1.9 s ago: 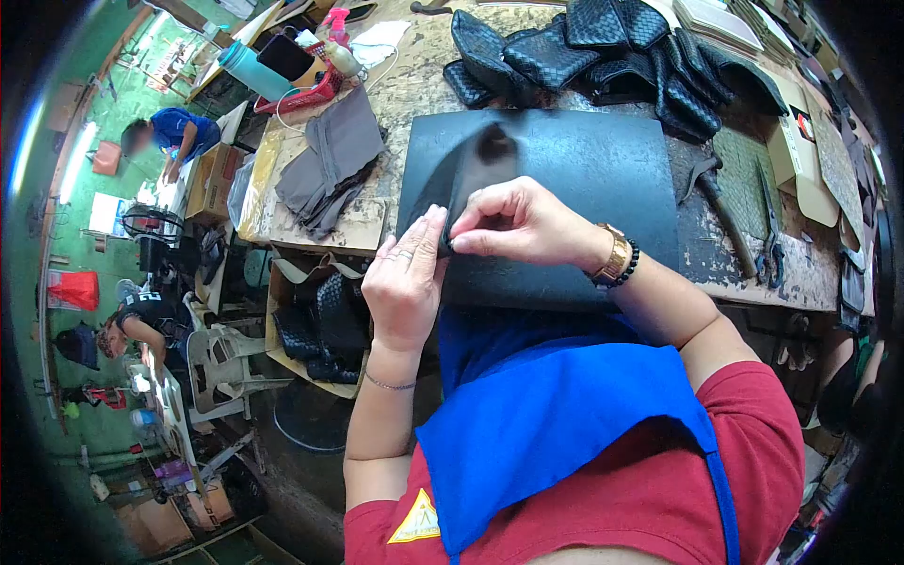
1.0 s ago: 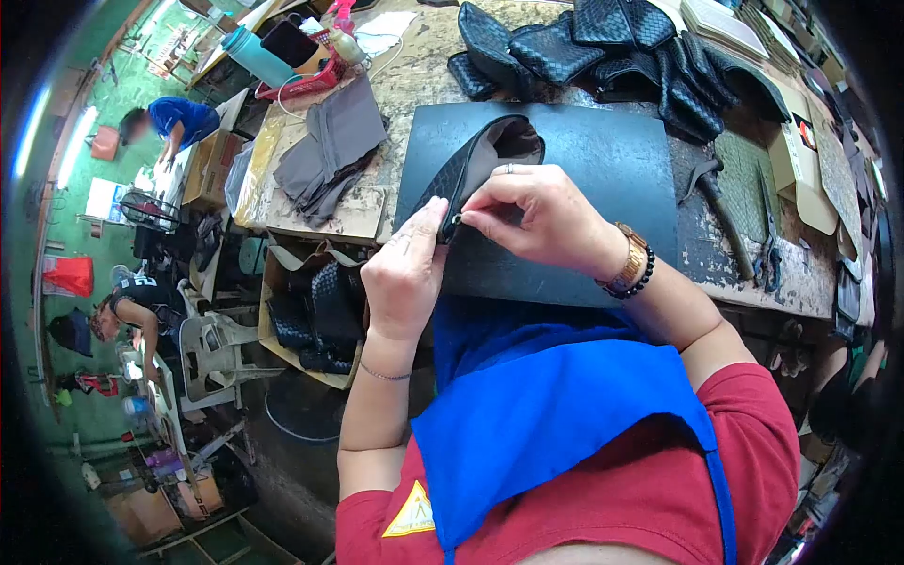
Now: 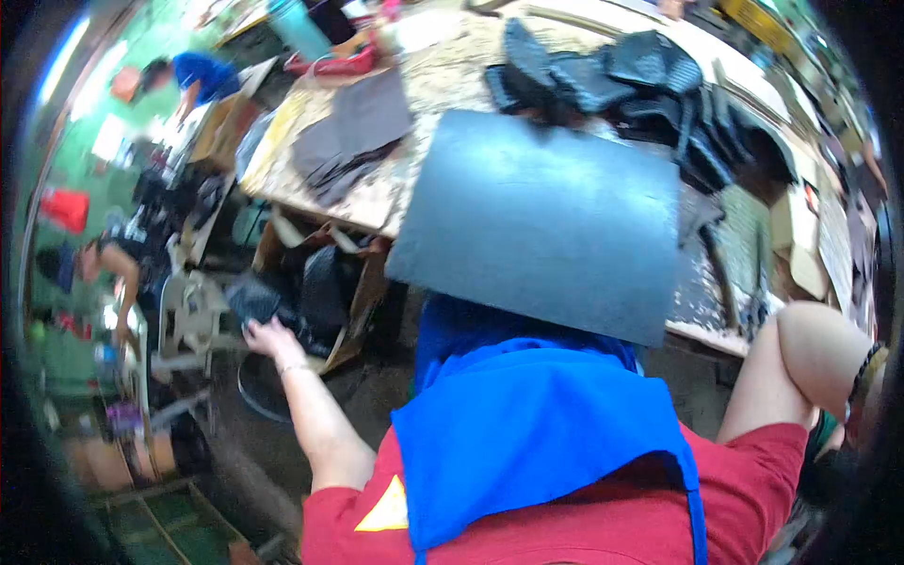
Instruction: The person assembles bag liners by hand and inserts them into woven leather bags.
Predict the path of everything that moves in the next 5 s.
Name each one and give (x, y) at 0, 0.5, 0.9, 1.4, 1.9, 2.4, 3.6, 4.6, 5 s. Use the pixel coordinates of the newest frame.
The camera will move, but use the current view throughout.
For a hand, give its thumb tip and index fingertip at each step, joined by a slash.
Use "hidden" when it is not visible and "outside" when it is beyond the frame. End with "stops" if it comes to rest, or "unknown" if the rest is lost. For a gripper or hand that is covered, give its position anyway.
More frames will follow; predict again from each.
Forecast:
black woven leather pouch: (257, 301) (281, 288) stops
black woven leather pouch: hidden hidden hidden hidden hidden hidden (669, 98) (498, 206) (490, 233)
black woven leather pouch: (590, 82) (590, 82) (583, 75) (514, 76) stops
black woven leather pouch: (725, 130) (725, 130) (725, 130) (723, 119) (714, 117) (633, 83) (602, 69) stops
left hand: (250, 319)/(245, 317) (301, 309)/(287, 303) (359, 308)/(348, 296) (462, 250)/(446, 226) (465, 251)/(451, 230) (468, 255)/(450, 221) (512, 155)/(461, 106) (457, 179)/(454, 150) (465, 180)/(454, 132)

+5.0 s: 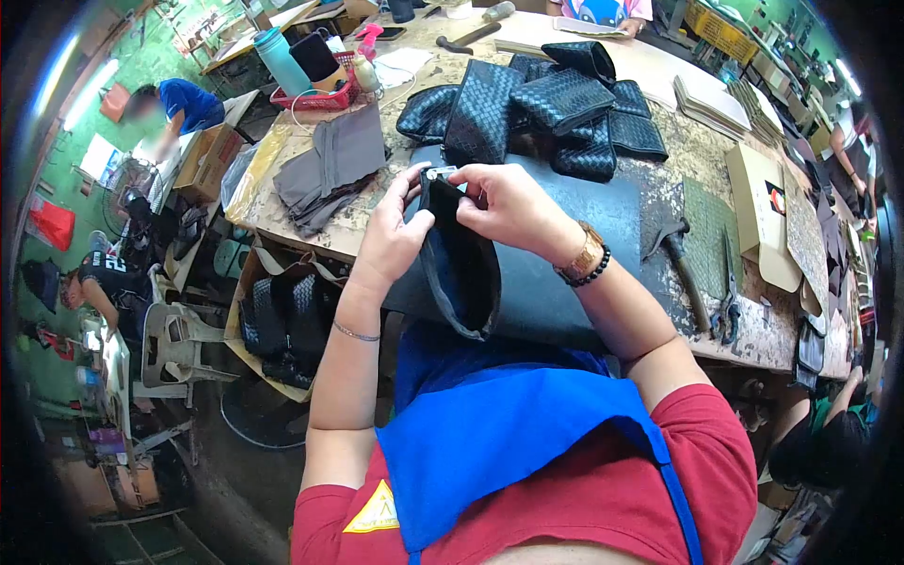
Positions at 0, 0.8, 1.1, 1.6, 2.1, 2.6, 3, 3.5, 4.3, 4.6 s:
black woven leather pouch: (459, 257) (461, 263) (467, 264) (460, 263) (462, 277) (463, 279) (472, 262) stops
brown fabric liner: (349, 144) (349, 144) (349, 144) (349, 144) (349, 144) (349, 144) (349, 144) (349, 144) (379, 50) (411, 169)
left hand: (435, 208)/(424, 165) (422, 208)/(431, 189) (423, 212)/(427, 197) (433, 210)/(427, 198) (430, 222)/(418, 196) (422, 232)/(427, 216) (410, 195)/(432, 189) (353, 193)/(324, 181) (344, 184)/(309, 169) (322, 176)/(384, 158)
right hand: (461, 202)/(450, 179) (462, 205)/(450, 192) (461, 214)/(456, 201) (454, 214)/(451, 208) (447, 219)/(435, 197) (454, 217)/(436, 201) (456, 199)/(447, 181) (405, 156)/(393, 149) (387, 6)/(391, 8) (435, 87)/(420, 92)

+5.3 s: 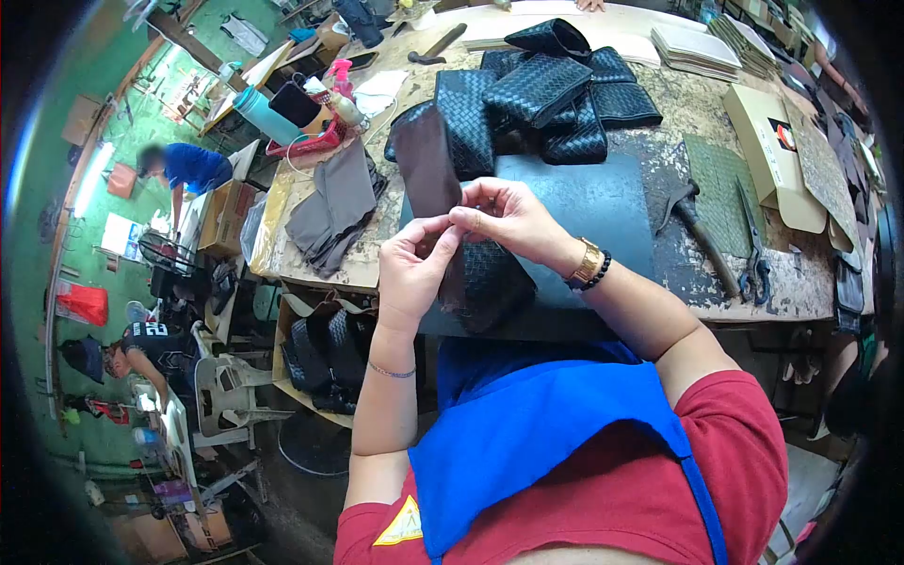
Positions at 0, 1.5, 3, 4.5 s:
black woven leather pouch: (490, 285) (490, 285) (449, 287) (454, 274)
brown fabric liner: (431, 184) (446, 209) (415, 202) (462, 252)
left hand: (457, 228)/(457, 218) (400, 203)/(395, 201) (404, 247)/(375, 211) (416, 243)/(408, 239)
right hand: (455, 214)/(451, 206) (491, 204)/(458, 204) (408, 198)/(429, 189) (433, 217)/(433, 210)

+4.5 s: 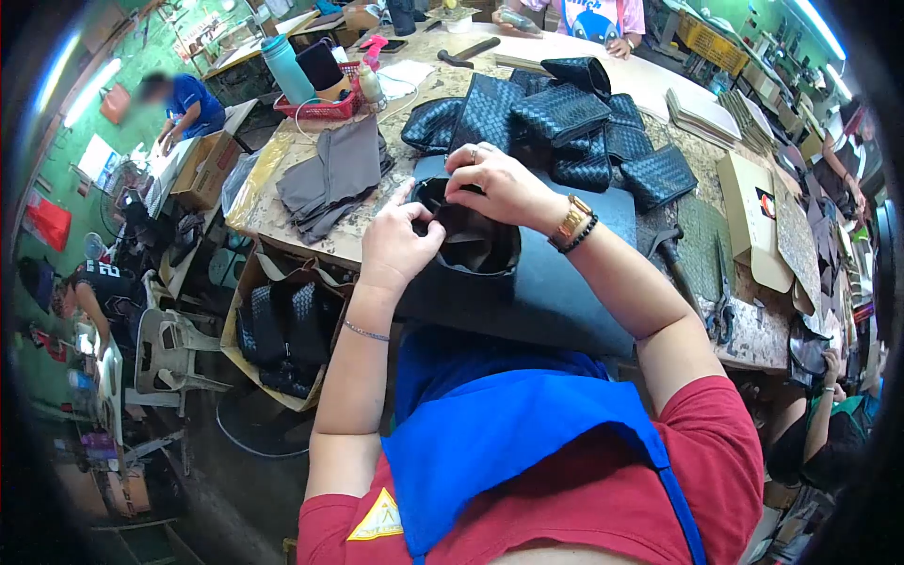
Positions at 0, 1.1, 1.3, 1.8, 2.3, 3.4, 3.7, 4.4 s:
black woven leather pouch: (466, 257) (481, 282) (475, 283) (474, 280) (476, 281) (468, 227) (462, 259) (485, 265)
brown fabric liner: (466, 243) (467, 277) (463, 278) (463, 275) (463, 274) (472, 219) (456, 233) (474, 238)
left hand: (429, 221)/(421, 217) (427, 252)/(422, 251) (419, 244)/(412, 248) (429, 244)/(415, 253) (430, 242)/(416, 254) (437, 221)/(416, 198) (437, 230)/(421, 201) (474, 224)/(454, 211)
right hand: (456, 199)/(456, 193) (454, 237)/(463, 231) (453, 236)/(458, 232) (452, 235)/(461, 232) (453, 234)/(464, 228) (503, 262)/(505, 200) (476, 230)/(485, 207) (470, 242)/(478, 207)

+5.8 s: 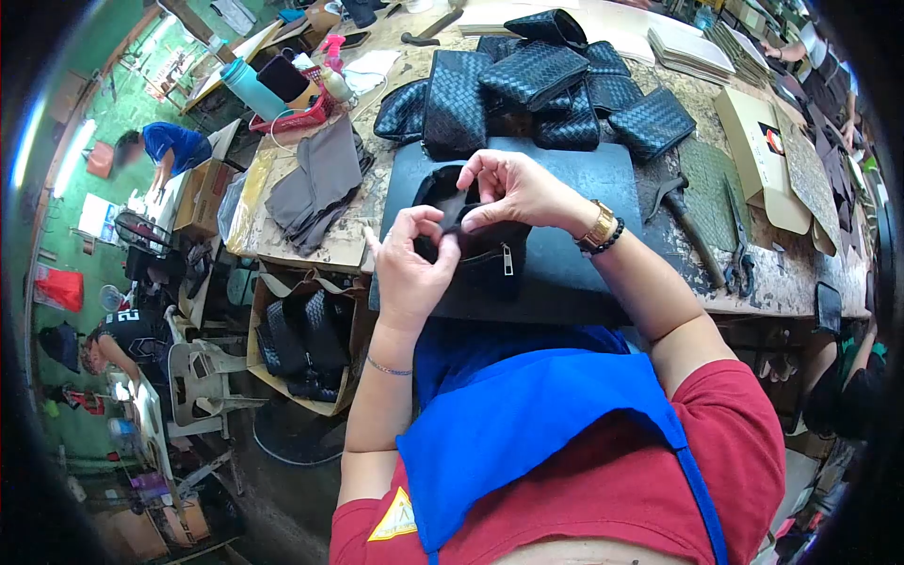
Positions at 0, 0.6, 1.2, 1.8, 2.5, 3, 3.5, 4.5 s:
brown fabric liner: (459, 219) (455, 214) (457, 218) (462, 226) (463, 231) (462, 235) (459, 234) (468, 235)
left hand: (451, 236)/(438, 221) (450, 218)/(437, 210) (440, 208)/(437, 205) (430, 215)/(419, 214) (429, 214)/(418, 222) (422, 211)/(412, 222) (422, 204)/(420, 203) (436, 198)/(434, 196)
right hand: (463, 223)/(462, 190) (466, 230)/(490, 215) (465, 206)/(466, 197) (463, 197)/(467, 190) (454, 200)/(462, 195) (448, 193)/(461, 190) (443, 195)/(458, 188) (459, 182)/(465, 172)

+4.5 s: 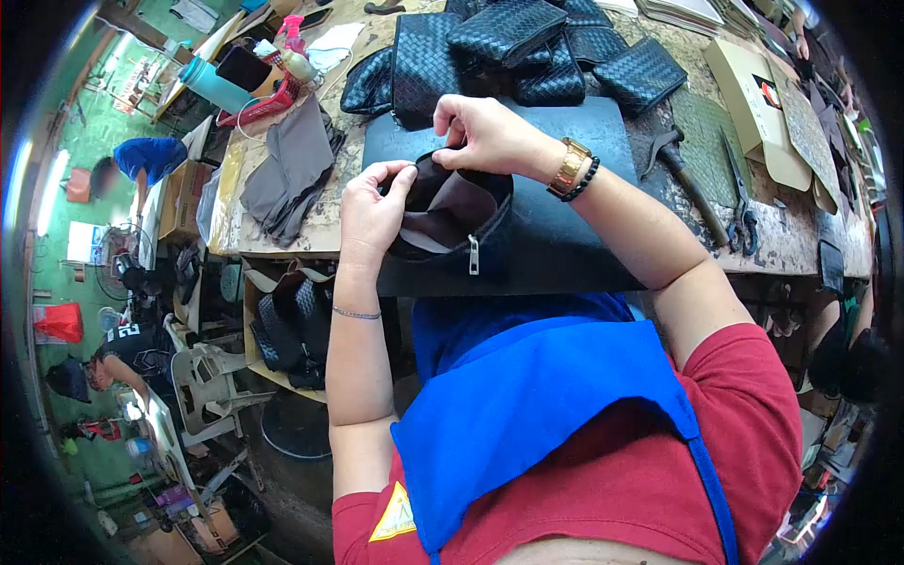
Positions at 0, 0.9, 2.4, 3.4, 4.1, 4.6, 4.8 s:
black woven leather pouch: (452, 229) (442, 227) (398, 221) (409, 229) (417, 239) (418, 244) (420, 247)
brown fabric liner: (449, 208) (443, 205) (399, 190) (401, 208) (410, 221) (413, 226) (415, 229)
left hand: (410, 171)/(408, 169) (415, 174)/(414, 175) (378, 180)/(380, 187) (397, 182)/(390, 185) (381, 200)/(380, 201) (387, 203)/(382, 202) (392, 204)/(387, 203)
right hand: (433, 151)/(439, 139) (431, 147)/(429, 138) (426, 166)/(439, 167) (419, 181)/(439, 182) (452, 201)/(461, 205) (448, 200)/(458, 196) (445, 203)/(453, 197)

